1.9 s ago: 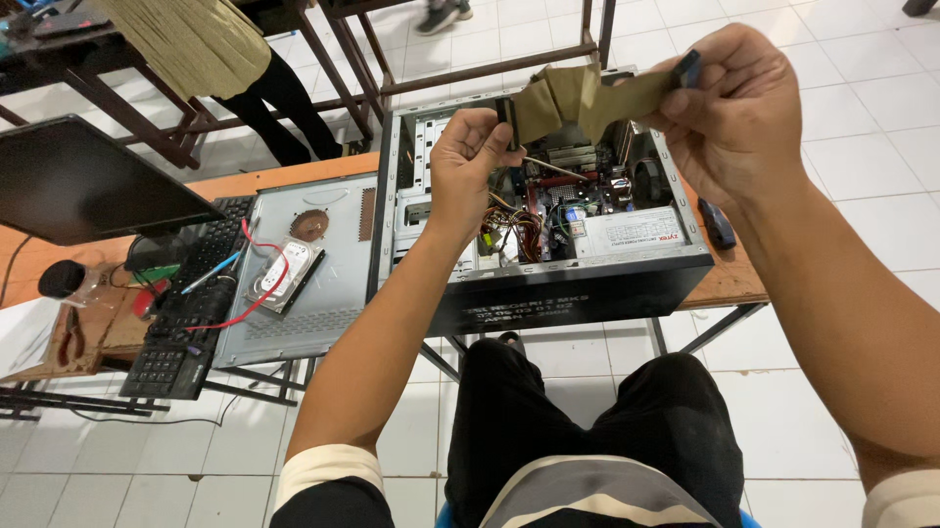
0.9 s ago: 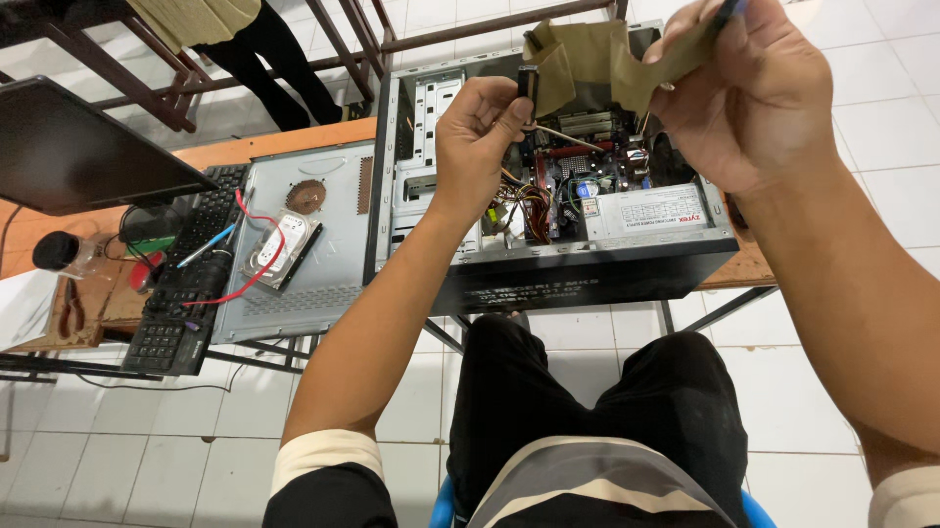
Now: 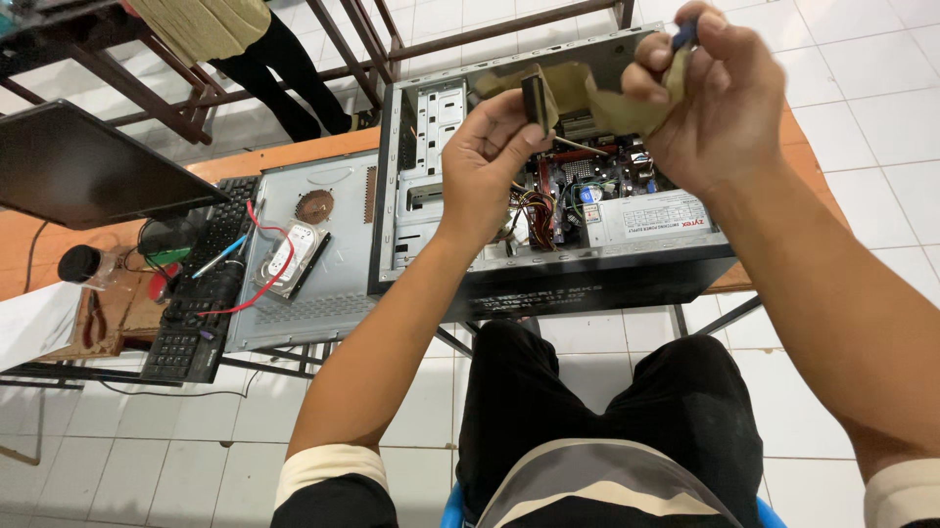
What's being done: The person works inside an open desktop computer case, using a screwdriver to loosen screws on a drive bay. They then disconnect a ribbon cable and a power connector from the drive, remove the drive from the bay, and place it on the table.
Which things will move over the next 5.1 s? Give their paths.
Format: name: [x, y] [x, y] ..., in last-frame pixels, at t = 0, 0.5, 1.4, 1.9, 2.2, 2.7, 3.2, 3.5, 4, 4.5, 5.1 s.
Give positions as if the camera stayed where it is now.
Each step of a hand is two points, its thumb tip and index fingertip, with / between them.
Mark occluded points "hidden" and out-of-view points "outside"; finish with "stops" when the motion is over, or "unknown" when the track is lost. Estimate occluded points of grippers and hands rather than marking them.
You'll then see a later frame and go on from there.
beige ribbon cable with blue and black connectors: [590, 91] [561, 99] [537, 97] [514, 148] [516, 155] [513, 158] [492, 163] [498, 170] [510, 172] stops
left hand: [539, 132]/[531, 94] [538, 134]/[523, 93] [535, 191]/[537, 175] [467, 217]/[459, 210] [465, 213]/[468, 221] [468, 216]/[468, 224] [466, 219]/[465, 226] [462, 220]/[464, 225] [458, 229]/[457, 232] [457, 234]/[455, 238] [459, 228]/[459, 231]
right hand: [699, 24]/[691, 30] [627, 128]/[640, 62] [554, 178]/[548, 160] [564, 187]/[562, 195] [561, 197]/[572, 202] [563, 193]/[571, 202] [538, 215]/[540, 223] [542, 217]/[546, 225] [550, 157]/[550, 161] [553, 161]/[552, 172] [543, 176]/[535, 184]

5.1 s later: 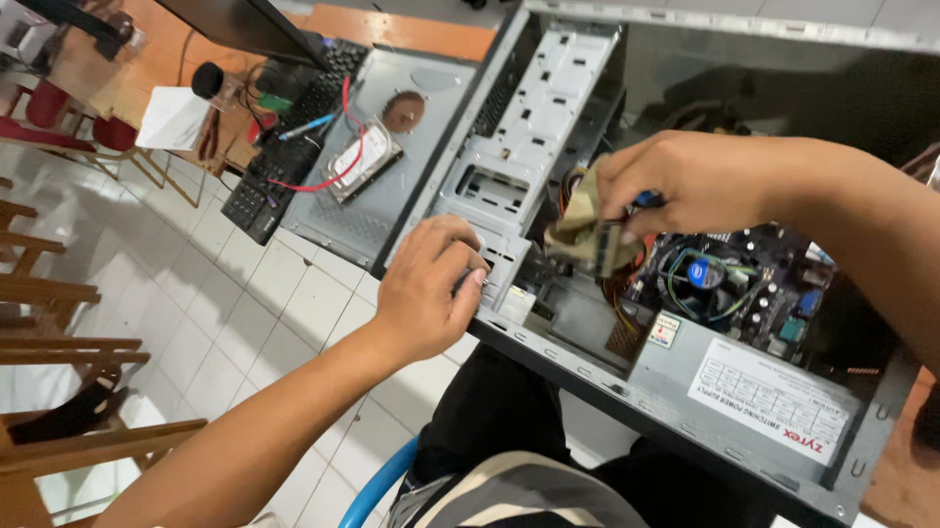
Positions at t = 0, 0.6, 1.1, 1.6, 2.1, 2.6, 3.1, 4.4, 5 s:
beige ribbon cable with blue and black connectors: [582, 220] [588, 206] [576, 207] [559, 226] [559, 226] [561, 226] [559, 228] [569, 222] [570, 213]
left hand: [474, 272]/[474, 273] [491, 264]/[493, 264] stops
right hand: [630, 242]/[613, 247] [589, 295]/[595, 301] [561, 303]/[576, 301] [562, 317]/[584, 302] [555, 319]/[579, 304] [558, 318]/[583, 309] [559, 321]/[578, 306] [560, 292]/[572, 296] [555, 280]/[589, 292]

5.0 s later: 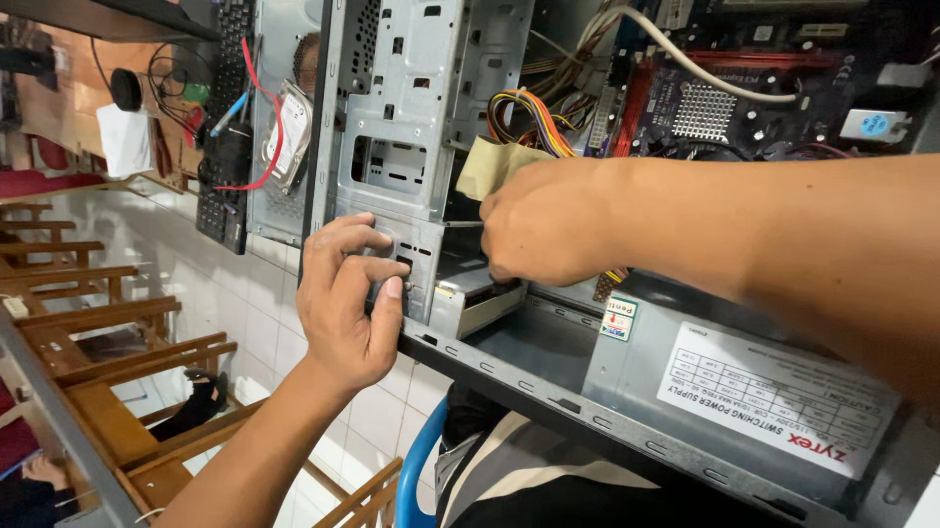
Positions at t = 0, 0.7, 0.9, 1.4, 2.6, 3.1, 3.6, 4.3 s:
beige ribbon cable with blue and black connectors: [493, 167] [501, 177] [503, 176] [501, 177] [510, 177] [507, 174] [508, 173] [531, 166]
right hand: [496, 257]/[540, 260] [510, 289]/[539, 275] [510, 288]/[537, 276] [521, 280]/[540, 279] [512, 304]/[534, 279] [503, 316]/[520, 276] [500, 313]/[526, 279] [516, 292]/[537, 270]

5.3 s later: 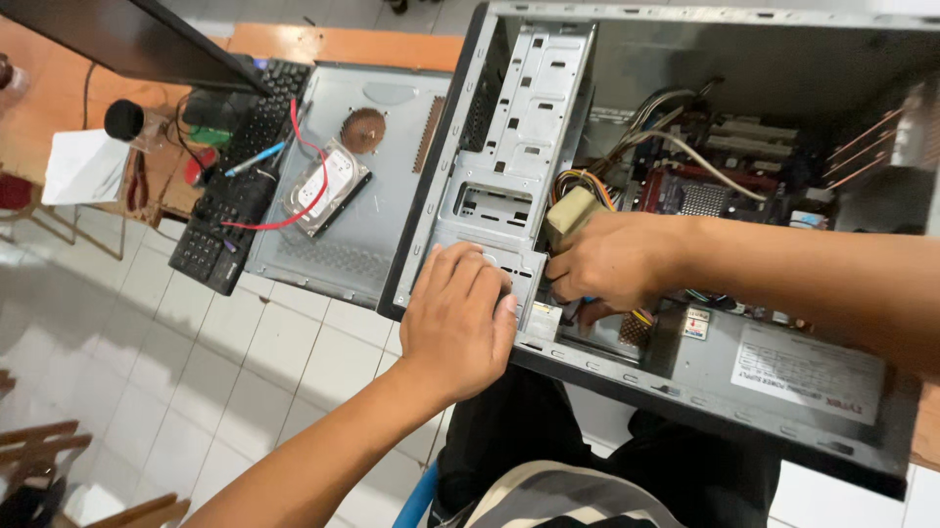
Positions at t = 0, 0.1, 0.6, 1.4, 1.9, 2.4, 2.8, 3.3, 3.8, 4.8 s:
beige ribbon cable with blue and black connectors: [570, 214] [571, 214] [624, 197] [659, 200] [674, 180] [687, 190] [687, 191] [697, 184] [690, 174] [669, 223]
bundle of white case wires: [698, 155] [698, 155] [698, 155] [698, 155] [731, 175] [738, 178] [744, 78] [667, 77] [604, 77] hidden
left hand: [510, 299]/[503, 292] [509, 301]/[502, 293] [529, 277]/[508, 270] [622, 152]/[639, 150] [630, 129]/[649, 107] [677, 146]/[690, 106] [677, 96]/[687, 91] [692, 91]/[726, 68] [648, 136]/[655, 121] [623, 161]/[614, 127]
right hand: [575, 327]/[579, 295] [574, 313]/[571, 294] outside/[717, 30] [736, 136]/[790, 100] [801, 116]/[846, 91] [773, 134]/[817, 108] [786, 140]/[832, 119] [829, 188]/[836, 122] [744, 234]/[774, 172] [764, 174]/[787, 130]

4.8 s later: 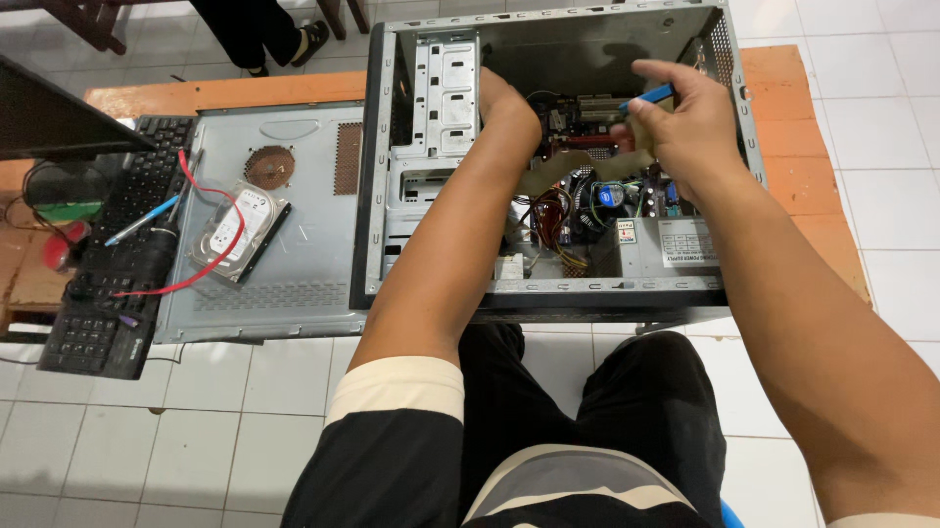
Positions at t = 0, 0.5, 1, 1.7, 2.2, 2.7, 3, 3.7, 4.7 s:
beige ribbon cable with blue and black connectors: [573, 163] [563, 187] [565, 180] [548, 153] [546, 154] [549, 145] [550, 132] [545, 149] [500, 152]
left hand: [518, 138]/[503, 114] [509, 144]/[496, 121] [511, 146]/[505, 127] [527, 142]/[515, 117] [520, 129]/[513, 118] [519, 121]/[513, 116] [517, 132]/[517, 127] [510, 141]/[511, 132] [547, 84]/[533, 63]
right hand: [628, 105]/[632, 71] [606, 165]/[602, 118] [598, 143]/[629, 94] [552, 114]/[549, 82] [549, 98]/[560, 96] [546, 84]/[550, 91] [576, 44]/[549, 71] [585, 98]/[558, 99] [547, 99]/[527, 78]

